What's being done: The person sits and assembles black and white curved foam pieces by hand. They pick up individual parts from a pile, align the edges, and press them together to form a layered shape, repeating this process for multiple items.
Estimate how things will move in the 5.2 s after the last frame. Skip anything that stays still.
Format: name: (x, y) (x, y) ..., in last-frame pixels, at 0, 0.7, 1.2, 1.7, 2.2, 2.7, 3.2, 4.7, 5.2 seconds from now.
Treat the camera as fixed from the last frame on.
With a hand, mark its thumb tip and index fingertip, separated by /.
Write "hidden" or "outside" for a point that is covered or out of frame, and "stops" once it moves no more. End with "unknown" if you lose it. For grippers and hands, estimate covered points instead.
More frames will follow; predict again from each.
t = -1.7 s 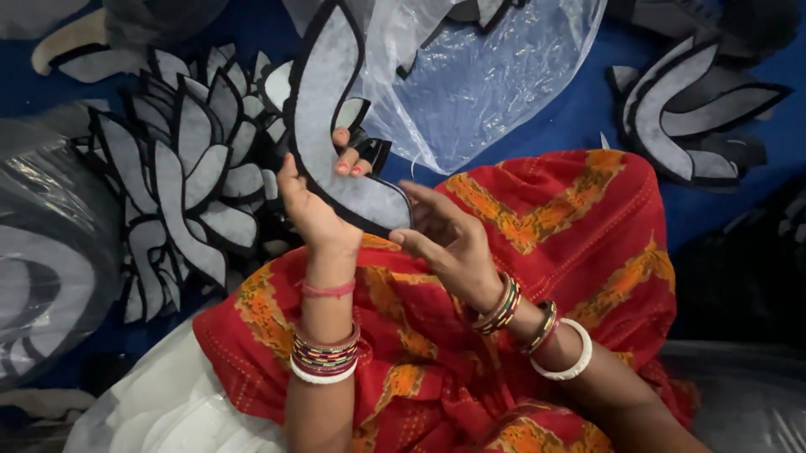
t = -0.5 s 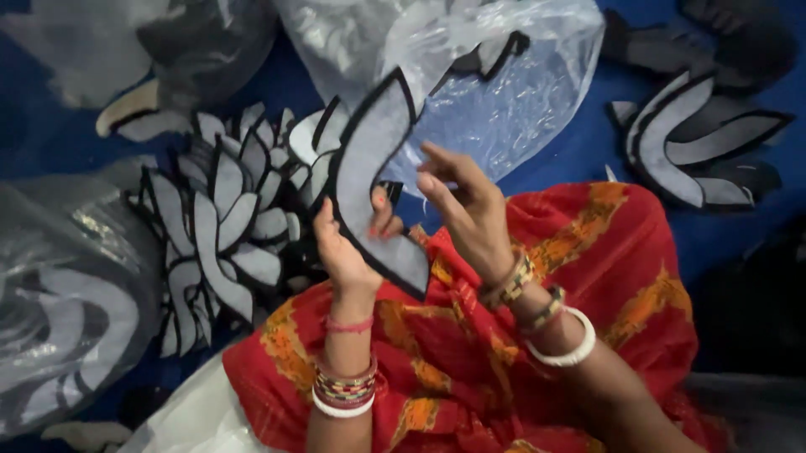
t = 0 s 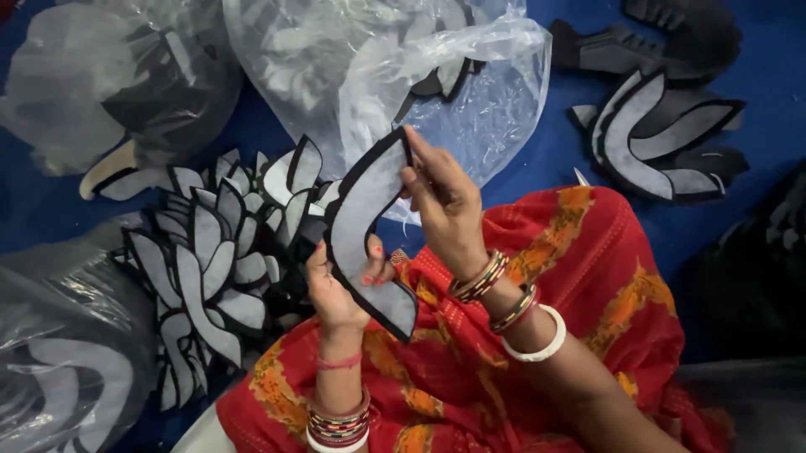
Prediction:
white curved foam piece with black border: hidden hidden (359, 234) (373, 219) (379, 233) (348, 227) (350, 243) (374, 225) (357, 240)
grey curved foam piece with black border: (351, 230) (399, 222) (284, 199) (169, 356) stops
grey curved foam piece with black border: hidden hidden hidden hidden hidden hidden hidden (447, 198) (373, 247)
bunch of curved foam pieces: (447, 69) (447, 69) (447, 69) (447, 69) (445, 85) (479, 167) (482, 181) (483, 155) (483, 155)
left hand: (318, 241)/(359, 234) (331, 241)/(392, 243) (340, 238)/(352, 214) (346, 222)/(388, 208) (355, 232)/(395, 225) (321, 240)/(365, 224) (326, 252)/(367, 229) (347, 245)/(383, 209) (337, 249)/(373, 216)
right hand: (405, 176)/(407, 132) (414, 167)/(420, 142) (222, 175)/(220, 165) (429, 98)/(442, 88) (462, 29)/(456, 25) (490, 193)/(521, 185) (488, 197)/(514, 160) (504, 231)/(527, 199) (448, 301)/(422, 255)

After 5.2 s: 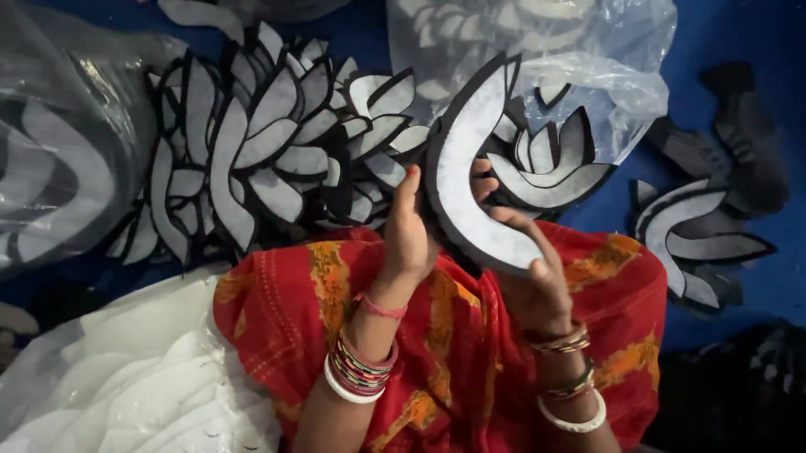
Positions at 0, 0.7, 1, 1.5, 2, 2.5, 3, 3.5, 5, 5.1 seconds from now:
grey curved foam piece with black border: (456, 182) (454, 163) (453, 166) (450, 169) (451, 167) (457, 97) (434, 119) (407, 115) (383, 120) (377, 129)
left hand: (411, 168)/(461, 155) (414, 166)/(465, 147) (417, 167)/(468, 148) (420, 170)/(473, 159) (423, 178)/(472, 165) (419, 109)/(481, 104) (397, 130)/(444, 107) (371, 133)/(411, 100) (354, 132)/(387, 107) (352, 132)/(384, 111)
right hand: (526, 261)/(499, 212) (474, 248)/(481, 218) (468, 255)/(478, 221) (467, 256)/(478, 222) (465, 256)/(476, 223) (473, 210)/(492, 164) (445, 226)/(471, 155) (444, 232)/(475, 165) (449, 218)/(452, 170) (443, 220)/(439, 178)

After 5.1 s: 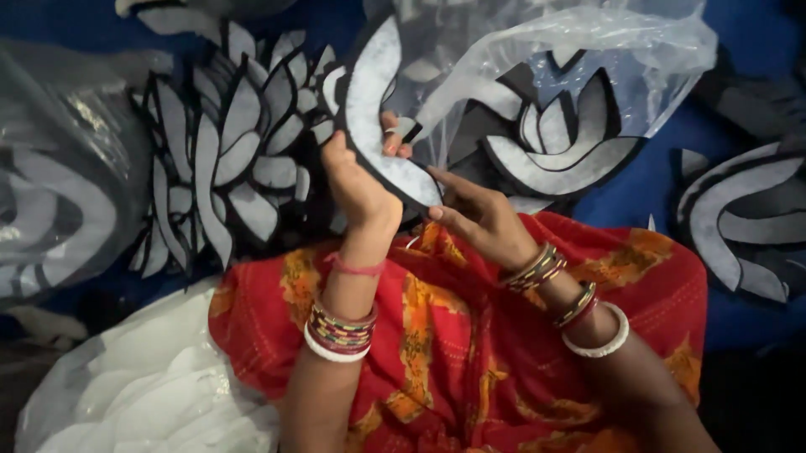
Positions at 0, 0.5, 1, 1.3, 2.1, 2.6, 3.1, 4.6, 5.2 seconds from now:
white curved foam piece with black border: hidden hidden hidden hidden hidden hidden (433, 153) (457, 160) (454, 147)
grey curved foam piece with black border: (364, 126) (386, 119) (413, 158) (407, 160) (474, 183) (469, 181) (326, 37) (205, 171) (205, 171)
left hand: (340, 130)/(371, 107) (346, 127)/(383, 108) (414, 153)/(468, 154) (417, 150)/(470, 155) (437, 200)/(487, 165) (436, 187)/(490, 177) (403, 151)/(450, 143) (428, 170)/(460, 160) (429, 177)/(450, 157)
right hand: (436, 213)/(432, 170) (442, 204)/(433, 167) (564, 130)/(559, 115) (561, 135)/(576, 100) (566, 113)/(559, 85) (544, 118)/(577, 80) outside (504, 159)/(506, 165) (493, 154)/(492, 155)

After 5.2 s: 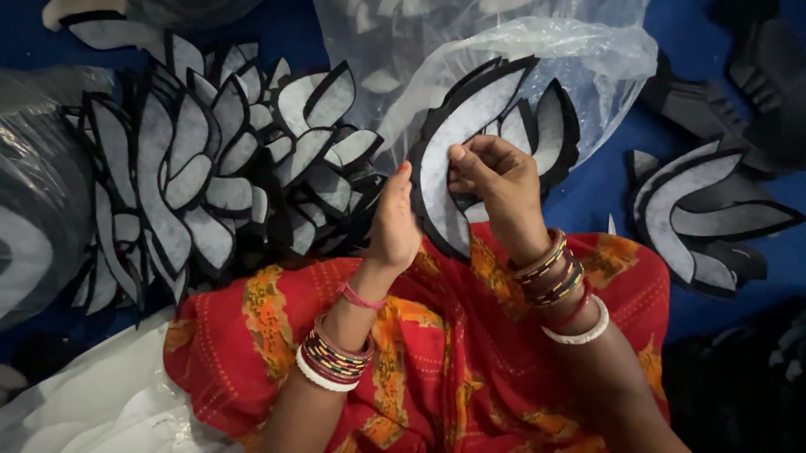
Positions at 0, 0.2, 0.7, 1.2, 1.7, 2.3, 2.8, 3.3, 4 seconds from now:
grey curved foam piece with black border: (436, 161) (433, 161) (434, 159) (429, 157) (327, 134) (321, 135) (305, 146) (300, 143) (411, 177)
left hand: (398, 179)/(417, 160) (400, 182)/(419, 161) (405, 175)/(433, 152) (411, 193)/(410, 165) (303, 141)/(339, 122) (298, 140)/(336, 134) (281, 148)/(319, 138) (276, 145)/(321, 144) (391, 165)/(435, 128)
right hand: (460, 151)/(459, 153) (457, 151)/(457, 154) (457, 152)/(454, 153) (447, 154)/(452, 164) (388, 225)/(398, 174) (380, 230)/(390, 174) (396, 235)/(400, 171) (415, 218)/(415, 162) (532, 124)/(542, 83)

